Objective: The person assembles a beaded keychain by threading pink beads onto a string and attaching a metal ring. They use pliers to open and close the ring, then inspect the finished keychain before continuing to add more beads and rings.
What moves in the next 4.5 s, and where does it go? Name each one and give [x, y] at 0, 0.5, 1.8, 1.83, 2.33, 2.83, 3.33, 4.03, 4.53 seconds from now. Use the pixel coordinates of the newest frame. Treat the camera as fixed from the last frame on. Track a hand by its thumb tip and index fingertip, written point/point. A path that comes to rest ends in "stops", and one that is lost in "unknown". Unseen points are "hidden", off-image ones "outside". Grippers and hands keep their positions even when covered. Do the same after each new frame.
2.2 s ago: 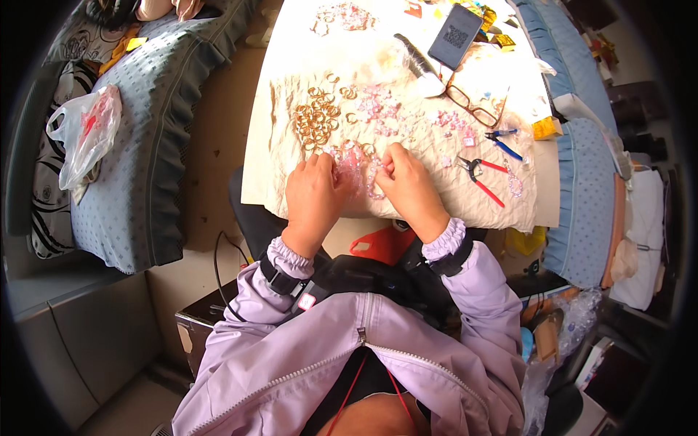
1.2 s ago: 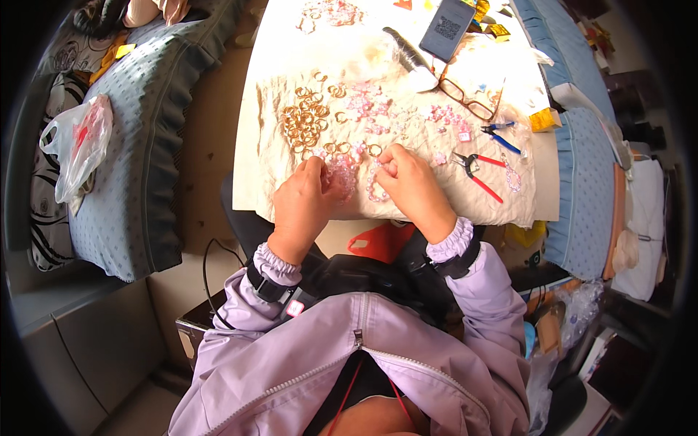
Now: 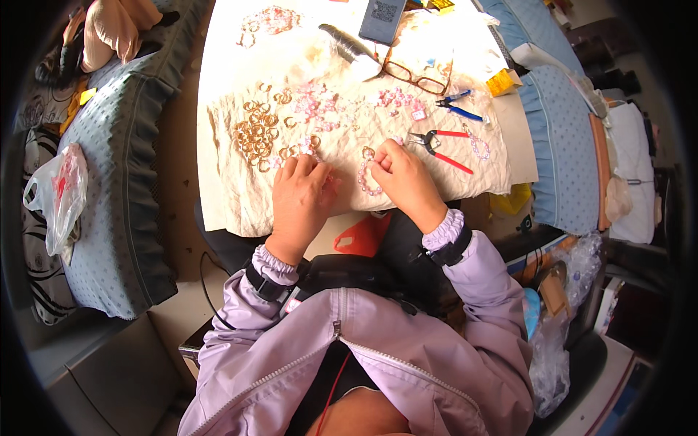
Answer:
pink beaded loop keychain with gold ring: [370, 175] [370, 175] [351, 173] [349, 172] [366, 165] [372, 147] [343, 183] [212, 220] [222, 195]
left hand: [332, 185]/[331, 173] [359, 169]/[353, 157] [354, 147]/[360, 149] [351, 147]/[358, 148] [363, 153]/[368, 155] [355, 126]/[360, 119] [332, 150]/[342, 162] [189, 197]/[198, 199] [201, 176]/[209, 176]
right hand: [373, 165]/[382, 162] [407, 148]/[408, 138] [386, 156]/[385, 146] [385, 157]/[384, 147] [372, 145]/[369, 141] [372, 118]/[371, 117] [375, 138]/[370, 134] [410, 182]/[410, 177] [406, 178]/[410, 177]

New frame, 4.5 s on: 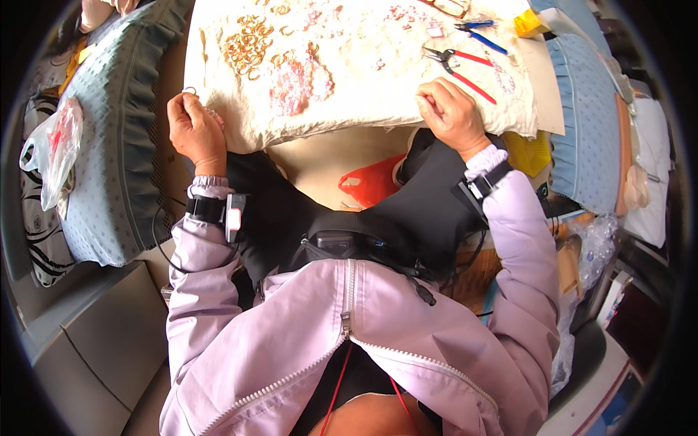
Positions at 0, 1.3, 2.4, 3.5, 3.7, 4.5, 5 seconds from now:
pink beaded loop keychain with gold ring: [207, 111] [203, 177] [219, 180] [218, 185] [215, 184] [216, 183] [206, 165]
left hand: [187, 93]/[197, 94] [187, 180]/[194, 171] [201, 176]/[209, 170] [203, 186]/[209, 177] [201, 187]/[207, 177] [199, 194]/[206, 175] [178, 169]/[188, 163]
right hand: [420, 97]/[424, 95] [368, 190]/[360, 185] [363, 174]/[361, 171] [391, 124]/[392, 122] [399, 115]/[398, 113] [391, 122]/[391, 120] [340, 166]/[341, 164]

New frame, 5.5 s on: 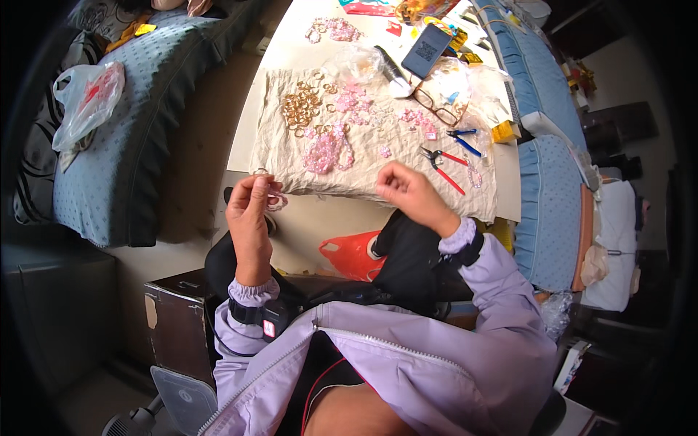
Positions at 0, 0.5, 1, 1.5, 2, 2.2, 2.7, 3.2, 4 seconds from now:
pink beaded loop keychain with gold ring: [272, 194] [333, 164] [364, 172] [374, 186] [365, 169] [365, 171] [368, 173] [371, 174] [373, 177]
left hand: [258, 178]/[267, 178] [327, 150]/[334, 153] [361, 153]/[367, 156] [375, 167]/[381, 172] [362, 149]/[367, 156] [362, 153]/[366, 160] [366, 153]/[372, 162] [364, 150]/[371, 158] [368, 157]/[375, 160]
right hand: [378, 191]/[382, 189] [394, 132]/[397, 129] [395, 152]/[390, 149] [385, 163]/[384, 164] [394, 151]/[397, 147] [394, 140]/[396, 136] [386, 138]/[390, 135] [378, 153]/[381, 147] [381, 157]/[382, 152]

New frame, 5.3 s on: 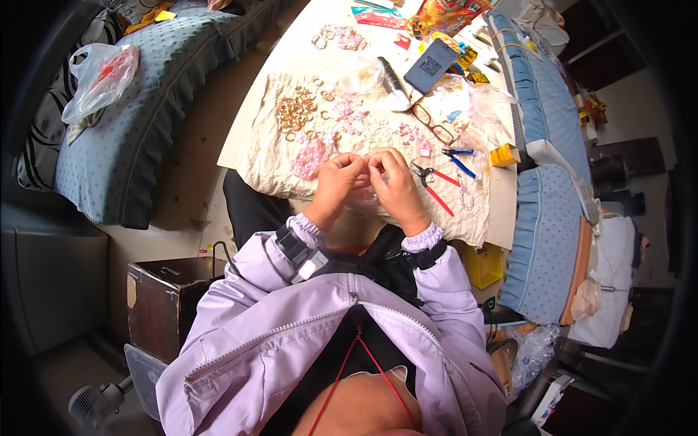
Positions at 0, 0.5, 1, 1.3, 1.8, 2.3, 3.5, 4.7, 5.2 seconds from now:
pink beaded loop keychain with gold ring: [365, 187] [366, 189] [374, 184] [379, 191] [380, 184] [375, 183] [376, 186] [386, 178] [374, 177]
left hand: [362, 159]/[365, 168] [362, 162]/[365, 169] [368, 160]/[371, 158] [364, 167]/[369, 165] [375, 167]/[375, 167] [376, 168]/[375, 169] [380, 172]/[377, 171] [394, 152]/[396, 149] [391, 158]/[391, 153]
right hand: [372, 168]/[375, 164] [372, 169]/[375, 161] [378, 165]/[379, 166] [379, 169]/[379, 168] [387, 169]/[386, 170] [383, 172]/[383, 174] [388, 169]/[388, 167] [406, 155]/[410, 152] [403, 155]/[384, 155]

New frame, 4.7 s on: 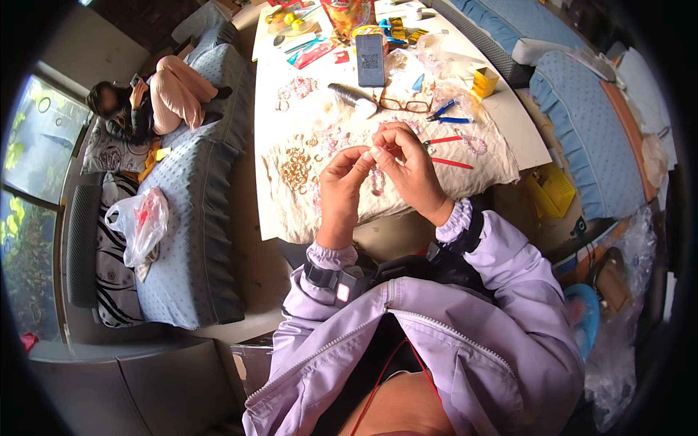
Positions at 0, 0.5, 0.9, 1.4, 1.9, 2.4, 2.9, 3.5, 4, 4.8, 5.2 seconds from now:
pink beaded loop keychain with gold ring: [376, 178] [364, 184] [372, 169] [378, 158] [372, 153] [372, 156] [375, 157] [379, 157] [380, 167] [379, 195] [380, 195]
left hand: [369, 155]/[371, 150] [365, 161]/[363, 157] [368, 154]/[367, 152] [369, 133]/[366, 125] [362, 136]/[364, 134] [363, 136]/[363, 135] [370, 140]/[367, 139] [370, 141]/[367, 136] [373, 152]/[371, 144] [377, 175]/[377, 175] [384, 182]/[381, 183]
right hand: [376, 151]/[379, 146] [373, 153]/[364, 161] [374, 148]/[362, 148] [373, 134]/[372, 135] [368, 131]/[371, 132] [369, 129]/[372, 131] [374, 128]/[379, 131] [374, 137]/[377, 132] [379, 147]/[384, 145] [383, 172]/[382, 166] [389, 179]/[387, 173]

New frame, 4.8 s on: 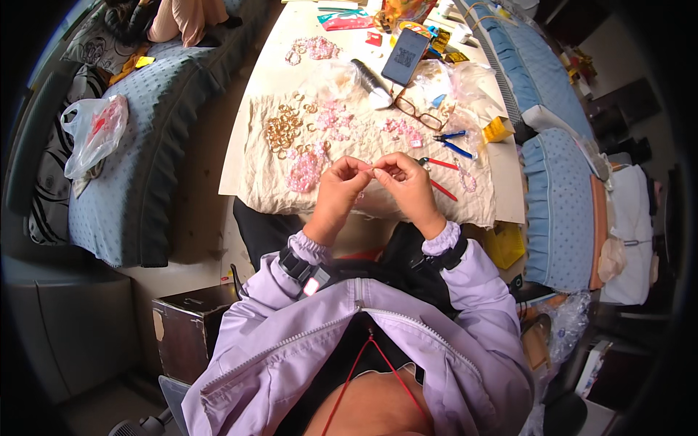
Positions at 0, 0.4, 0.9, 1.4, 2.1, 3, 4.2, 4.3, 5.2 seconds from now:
pink beaded loop keychain with gold ring: [363, 191] [364, 191] [363, 207] [357, 209] [349, 197] [352, 194] [352, 193] [353, 193] [361, 195]
left hand: [369, 170]/[368, 170] [371, 179]/[367, 179] [367, 187]/[372, 184] [366, 188]/[370, 190] [353, 174]/[357, 176] [351, 170]/[357, 173] [353, 171]/[356, 175] [352, 169]/[357, 172] [362, 174]/[365, 177]
right hand: [376, 170]/[378, 164] [381, 180]/[382, 173] [379, 190]/[378, 182] [374, 189]/[377, 185] [372, 168]/[379, 155] [370, 174]/[376, 162] [370, 167]/[374, 161] [374, 167]/[376, 164] [372, 172]/[371, 172]

